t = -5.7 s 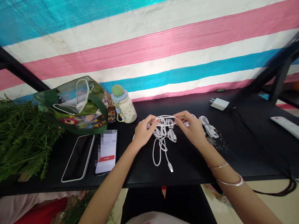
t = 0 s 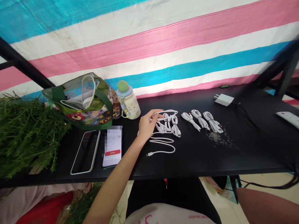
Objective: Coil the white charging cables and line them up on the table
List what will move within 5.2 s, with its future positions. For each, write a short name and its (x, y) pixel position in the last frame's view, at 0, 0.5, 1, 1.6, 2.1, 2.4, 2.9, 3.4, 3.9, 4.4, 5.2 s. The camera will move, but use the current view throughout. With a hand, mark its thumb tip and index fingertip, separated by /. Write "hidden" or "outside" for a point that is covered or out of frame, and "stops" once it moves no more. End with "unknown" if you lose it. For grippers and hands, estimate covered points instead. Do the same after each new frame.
white charging cable: (160, 124) (163, 125) (163, 124) (161, 123) (160, 122) (162, 122) (163, 121) (172, 121) (170, 121) (166, 123) (167, 124)
left hand: (157, 113)/(163, 112) (160, 114)/(165, 113) (158, 114)/(165, 113) (156, 112)/(161, 111) (155, 113)/(160, 111) (157, 112)/(162, 111) (157, 113)/(163, 111) (162, 117)/(168, 115) (160, 116)/(166, 113) (157, 114)/(162, 113) (163, 117)/(168, 115)

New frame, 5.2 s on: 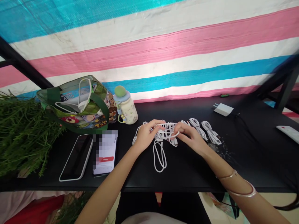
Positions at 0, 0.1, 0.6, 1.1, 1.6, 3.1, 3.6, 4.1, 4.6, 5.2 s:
white charging cable: (164, 133) (164, 133) (164, 133) (164, 132) (169, 131) (169, 129) (170, 129) (169, 130) (172, 131) (174, 132)
left hand: (160, 125)/(165, 123) (160, 125)/(165, 123) (157, 123)/(162, 121) (158, 125)/(164, 122) (163, 129)/(169, 125) (165, 130)/(171, 126) (165, 130)/(171, 124) (164, 128)/(171, 126) (173, 135)/(173, 127) (169, 132)/(178, 126)
right hand: (172, 132)/(174, 136) (173, 132)/(175, 134) (174, 133)/(170, 136) (172, 136)/(173, 136) (178, 128)/(183, 130) (179, 121)/(181, 129) (177, 122)/(180, 126) (178, 122)/(182, 128) (180, 123)/(185, 127) (182, 124)/(184, 126)

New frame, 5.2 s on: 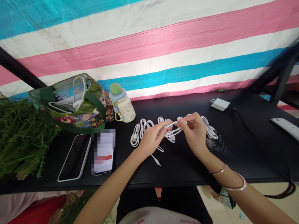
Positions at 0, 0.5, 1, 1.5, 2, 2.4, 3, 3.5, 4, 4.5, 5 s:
left hand: (166, 128)/(175, 123) (165, 128)/(165, 126) (167, 132)/(164, 128) (164, 126)/(164, 121) (165, 128)/(171, 125) (169, 126)/(171, 129) (168, 132)/(169, 125) (164, 129)/(166, 123) (160, 127)/(163, 121) (160, 125)/(163, 123) (164, 126)/(166, 123)
right hand: (178, 120)/(181, 122) (182, 120)/(186, 122) (186, 114)/(192, 119) (186, 117)/(190, 122) (182, 121)/(184, 124) (184, 119)/(187, 123) (182, 117)/(187, 120) (179, 118)/(184, 121) (176, 119)/(181, 123) (174, 120)/(181, 123) (181, 118)/(184, 122)

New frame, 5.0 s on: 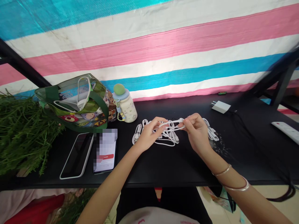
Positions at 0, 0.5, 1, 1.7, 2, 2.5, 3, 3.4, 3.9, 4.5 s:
white charging cable: (170, 128) (169, 128) (167, 125) (166, 126) (168, 126) (170, 129) (169, 129) (161, 120) (159, 120) (164, 123)
left hand: (165, 127)/(167, 123) (162, 125)/(170, 127) (157, 122)/(162, 127) (159, 124)/(164, 126) (159, 126)/(164, 126) (163, 130)/(170, 129) (163, 128)/(171, 128) (153, 116)/(159, 118) (147, 113)/(154, 116) (152, 118)/(161, 120)
right hand: (183, 119)/(186, 123) (178, 119)/(183, 122) (175, 124)/(175, 121) (170, 126)/(168, 122) (170, 125)/(169, 121) (168, 126)/(172, 125) (168, 126)/(173, 125) (169, 128)/(169, 127) (166, 136)/(164, 137) (176, 131)/(175, 130)

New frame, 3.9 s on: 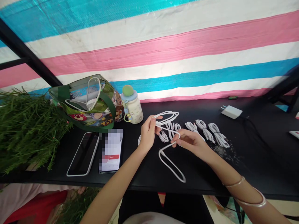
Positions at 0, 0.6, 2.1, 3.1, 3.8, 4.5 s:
white charging cable: (167, 123) (173, 127) (178, 127) (172, 129) (175, 129) (176, 131)
left hand: (155, 115)/(162, 118) (160, 120)/(168, 122) (165, 127)/(171, 127) (166, 126)/(173, 126) (170, 130)/(175, 127) (169, 127)/(177, 128)
right hand: (175, 140)/(172, 141) (186, 135)/(184, 134) (188, 124)/(188, 129) (180, 129)/(179, 132) (182, 129)/(177, 128) (187, 127)/(180, 129)

